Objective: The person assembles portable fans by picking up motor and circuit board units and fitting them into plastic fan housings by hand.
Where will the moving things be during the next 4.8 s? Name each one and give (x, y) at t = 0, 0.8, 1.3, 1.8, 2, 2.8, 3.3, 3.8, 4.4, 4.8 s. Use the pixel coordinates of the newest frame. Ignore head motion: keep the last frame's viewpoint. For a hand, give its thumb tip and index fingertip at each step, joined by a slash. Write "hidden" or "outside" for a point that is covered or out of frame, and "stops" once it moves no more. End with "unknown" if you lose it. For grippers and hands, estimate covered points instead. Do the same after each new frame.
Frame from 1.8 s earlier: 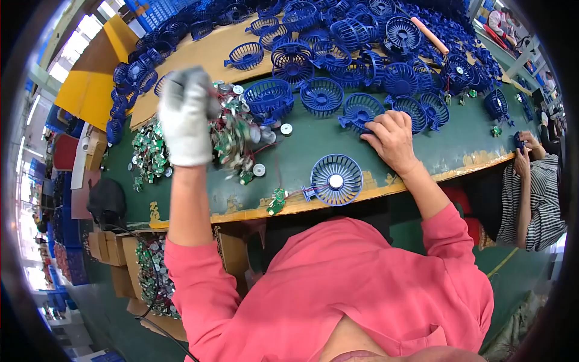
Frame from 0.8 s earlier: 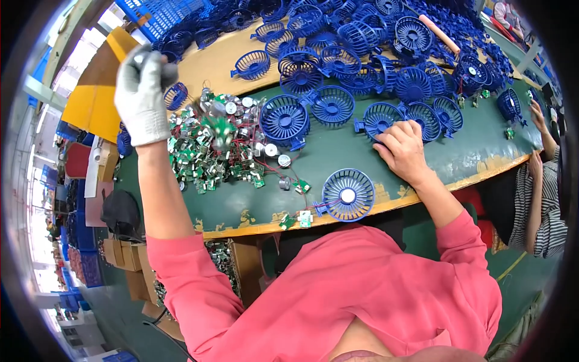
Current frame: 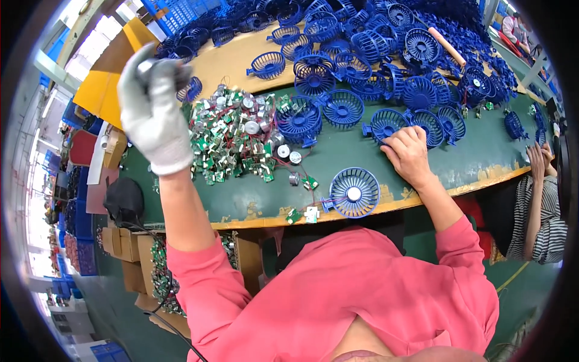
blue fan housing: (388, 127) (352, 189) (352, 189) (350, 190) (351, 190) (352, 190) hidden hidden hidden hidden
blue fan housing: (426, 129) (426, 129) (426, 129) (426, 129) (426, 129) (426, 132) (349, 191) (351, 189) (358, 184) (358, 184)
motor with wired circuit board: (161, 71) (323, 214) (352, 191) (351, 193) (352, 193) (352, 191) hidden hidden hidden hidden
motor with wired circuit board: hidden hidden hidden hidden hidden (283, 152) (283, 152) (282, 145) (281, 161) (336, 212)
small silver motor: (294, 178) (294, 178) (294, 178) (294, 178) (294, 178) (238, 163) (200, 153) hidden hidden hidden
left hand: (168, 63)/(163, 48) (318, 220)/(323, 210) (341, 220)/(337, 193) (335, 218)/(335, 197) (335, 217)/(335, 197) (281, 181)/(297, 168) (178, 151)/(175, 141) (309, 162)/(302, 158) (266, 161)/(270, 160) (315, 226)/(321, 212)
right hand: (385, 149)/(387, 143) (348, 232)/(346, 199) (356, 197)/(353, 181) (354, 204)/(347, 186) (351, 205)/(346, 188) (417, 153)/(419, 140) (359, 223)/(354, 215) (348, 230)/(354, 208) (330, 222)/(333, 170) (337, 218)/(323, 217)

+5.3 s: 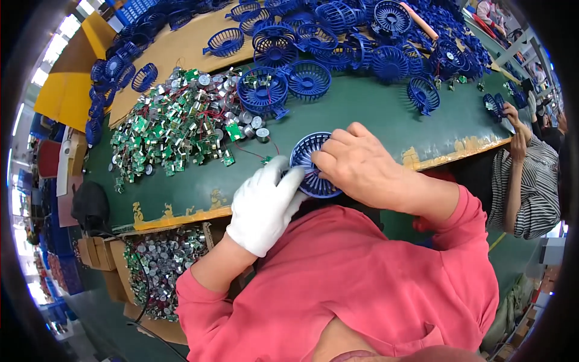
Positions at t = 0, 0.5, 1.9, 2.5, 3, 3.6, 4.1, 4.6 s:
blue fan housing: (422, 94) (422, 94) (316, 157) (305, 154) (302, 149) (298, 155) (300, 158) (298, 161)
motor with wired circuit board: (262, 135) (262, 135) (193, 141) (188, 173) (250, 162) (296, 155) (297, 158) (299, 162)
left hand: (300, 200)/(300, 169) (300, 197)/(300, 178) (186, 139)/(195, 127) (175, 198)/(166, 152) (280, 202)/(262, 160) (278, 196)/(272, 164) (275, 192)/(275, 167) (280, 190)/(263, 148)
right hand: (326, 172)/(324, 162) (321, 178)/(322, 168) (322, 197)/(321, 187) (309, 197)/(311, 186) (291, 224)/(272, 185) (294, 163)/(297, 160) (293, 168)/(299, 161) (295, 179)/(300, 155)

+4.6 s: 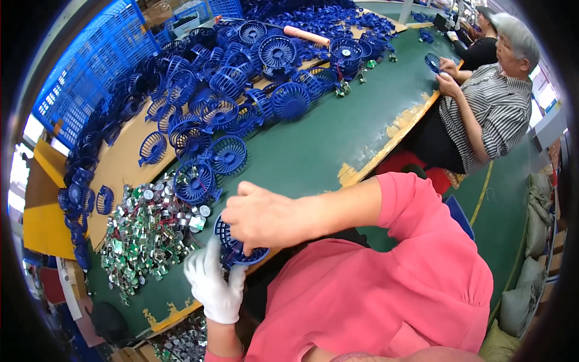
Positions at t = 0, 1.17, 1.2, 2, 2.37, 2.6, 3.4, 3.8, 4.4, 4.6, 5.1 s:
blue fan housing: (242, 237) (395, 59) stops
motor with wired circuit board: (242, 238) (396, 59) (397, 60) hidden hidden hidden hidden hidden hidden hidden hidden
left hand: (243, 263)/(212, 238) (273, 228)/(267, 208) (272, 227)/(267, 207) (271, 217)/(270, 200) (308, 215)/(307, 196) (318, 215)/(319, 194) (322, 214)/(324, 193) (322, 212)/(324, 192) (324, 212)/(324, 193) (323, 209)/(322, 192) (340, 191)/(330, 167)
right hand: (251, 249)/(245, 229) (390, 82)/(410, 72) (390, 84)/(408, 74) (375, 113)/(379, 105) (375, 115)/(379, 109) (372, 114)/(376, 108) (376, 114)/(381, 109) (375, 113)/(379, 108) (376, 112)/(379, 107) (376, 113)/(379, 108) (373, 110)/(377, 102)

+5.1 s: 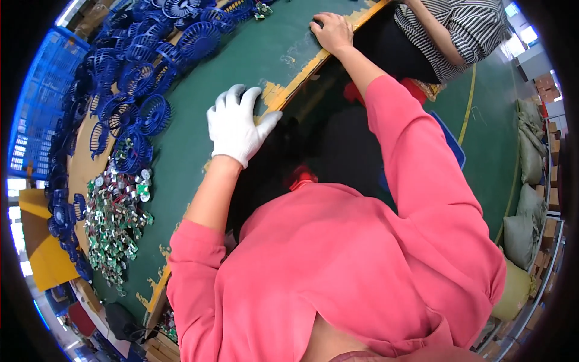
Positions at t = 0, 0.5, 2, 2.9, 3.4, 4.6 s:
blue fan housing: (198, 41) (198, 41) (198, 41) (198, 41) (183, 89) (161, 74)
motor with wired circuit board: hidden hidden (255, 195) (180, 189) (187, 173) (191, 205)
left hand: (274, 114)/(257, 92) (281, 108)/(261, 83) (285, 105)/(267, 82) (165, 186)/(186, 172) (181, 176)/(190, 163) (185, 208)/(185, 195)
right hand: (309, 25)/(313, 16) (289, 144)/(278, 134) (273, 191)/(264, 196) (222, 2)/outside (187, 51)/(203, 57) (213, 206)/(201, 185)

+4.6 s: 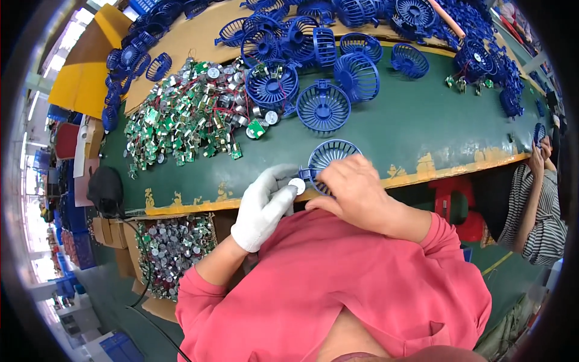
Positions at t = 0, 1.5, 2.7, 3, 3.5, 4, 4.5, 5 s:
blue fan housing: (323, 108) (323, 108) (317, 142) (316, 146) (320, 155) (315, 153) (318, 159) (318, 158)
motor with wired circuit board: (297, 186) (334, 172) hidden hidden hidden hidden hidden hidden
motor with wired circuit board: (271, 118) (271, 118) hidden hidden (182, 67) (308, 172) (318, 163) (318, 160)
left hand: (293, 188)/(295, 170) (307, 191)/(313, 178) (267, 130)/(279, 115) (269, 127)/(275, 117) (193, 77)/(177, 70) (306, 188)/(304, 164) (301, 189)/(299, 167) (301, 185)/(298, 166)
right hand: (314, 204)/(322, 181) (335, 182)/(323, 160) (333, 137)/(337, 130) (335, 141)/(327, 135) (334, 142)/(323, 140) (304, 182)/(294, 156) (325, 171)/(320, 157) (324, 172)/(327, 161)

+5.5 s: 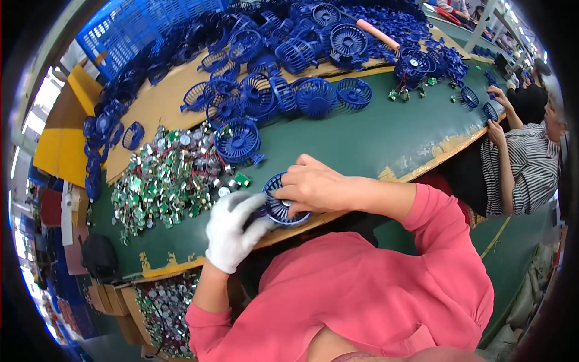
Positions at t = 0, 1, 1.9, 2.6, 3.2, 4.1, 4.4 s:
blue fan housing: hidden hidden hidden hidden hidden (377, 132) (419, 101)
blue fan housing: (287, 199) (288, 199) hidden hidden hidden (376, 129) (420, 98)
blue fan housing: (353, 93) (340, 143) (279, 199) (271, 195) (265, 207) (375, 125) (421, 95)
motor with wired circuit board: hidden (171, 129) (192, 221) (259, 200) (252, 215) (399, 112) (423, 94)
left hand: (265, 219)/(260, 200) (159, 115)/(168, 115) (256, 207)/(247, 189) (283, 227)/(272, 195) (280, 217)/(276, 199) (276, 215)/(262, 189) (278, 205)/(274, 194)
right hand: (295, 207)/(286, 194) (347, 165)/(341, 147) (326, 182)/(309, 177) (295, 198)/(284, 186) (296, 204)/(293, 191) (384, 156)/(375, 125) (344, 125)/(336, 109)

